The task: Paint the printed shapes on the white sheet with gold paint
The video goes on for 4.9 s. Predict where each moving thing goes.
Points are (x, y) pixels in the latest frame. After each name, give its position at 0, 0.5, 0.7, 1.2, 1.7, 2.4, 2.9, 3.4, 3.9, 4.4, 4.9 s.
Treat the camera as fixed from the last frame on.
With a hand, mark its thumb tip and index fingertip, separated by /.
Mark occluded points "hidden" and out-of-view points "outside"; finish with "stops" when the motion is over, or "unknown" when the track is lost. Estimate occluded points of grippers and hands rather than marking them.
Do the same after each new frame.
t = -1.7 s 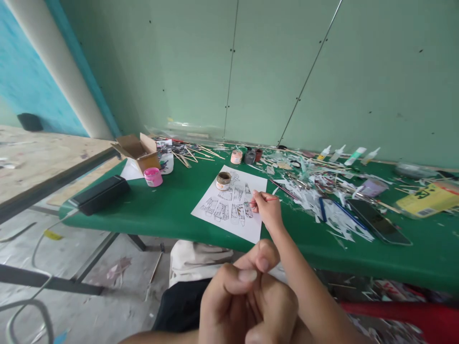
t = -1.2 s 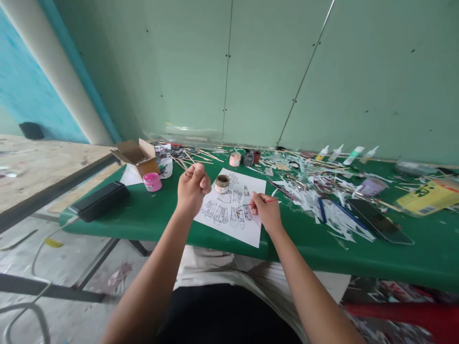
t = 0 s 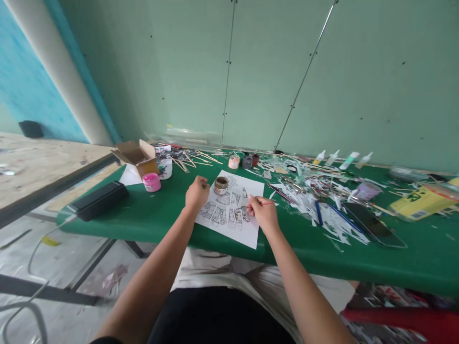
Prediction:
thin red paintbrush: (260, 205) (260, 205) (261, 205) (260, 205) (261, 204) (255, 187) (243, 190) (249, 186) (260, 190) (255, 193) (254, 194)
left hand: (205, 187)/(207, 183) (209, 191)/(210, 179) (213, 192)/(213, 176) (214, 193)/(214, 175) (224, 196)/(215, 175) (224, 196)/(225, 182) (223, 198)/(227, 184) (223, 198)/(227, 184) (223, 196)/(223, 182) stops
right hand: (247, 194)/(248, 208) (247, 194)/(248, 208) (247, 195)/(248, 208) (247, 194)/(248, 208) (247, 194)/(248, 208) (264, 173)/(250, 187) (241, 182)/(242, 194) (260, 173)/(250, 186) (259, 174)/(256, 190) (246, 185)/(250, 198) (244, 186)/(250, 199)

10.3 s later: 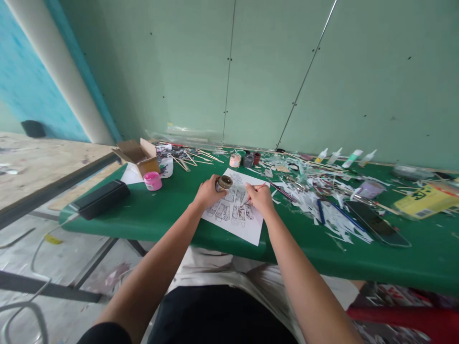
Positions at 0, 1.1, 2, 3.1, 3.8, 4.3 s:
thin red paintbrush: (254, 195) (255, 188) (246, 188) (249, 187) (258, 189) (263, 206)
right hand: (245, 184)/(249, 200) (262, 173)/(253, 188) (244, 181)/(243, 189) (256, 174)/(253, 187) (266, 173)/(256, 188) (258, 191)/(258, 208)

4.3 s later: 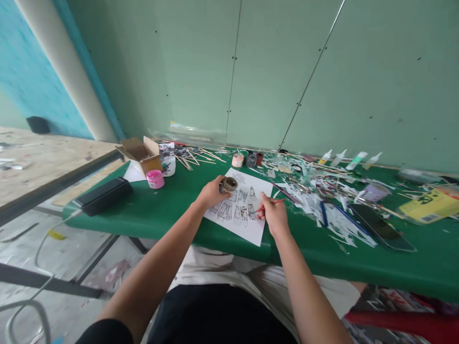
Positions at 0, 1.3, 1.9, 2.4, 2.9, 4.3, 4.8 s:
right hand: (260, 191)/(261, 208) (253, 198)/(258, 212) stops

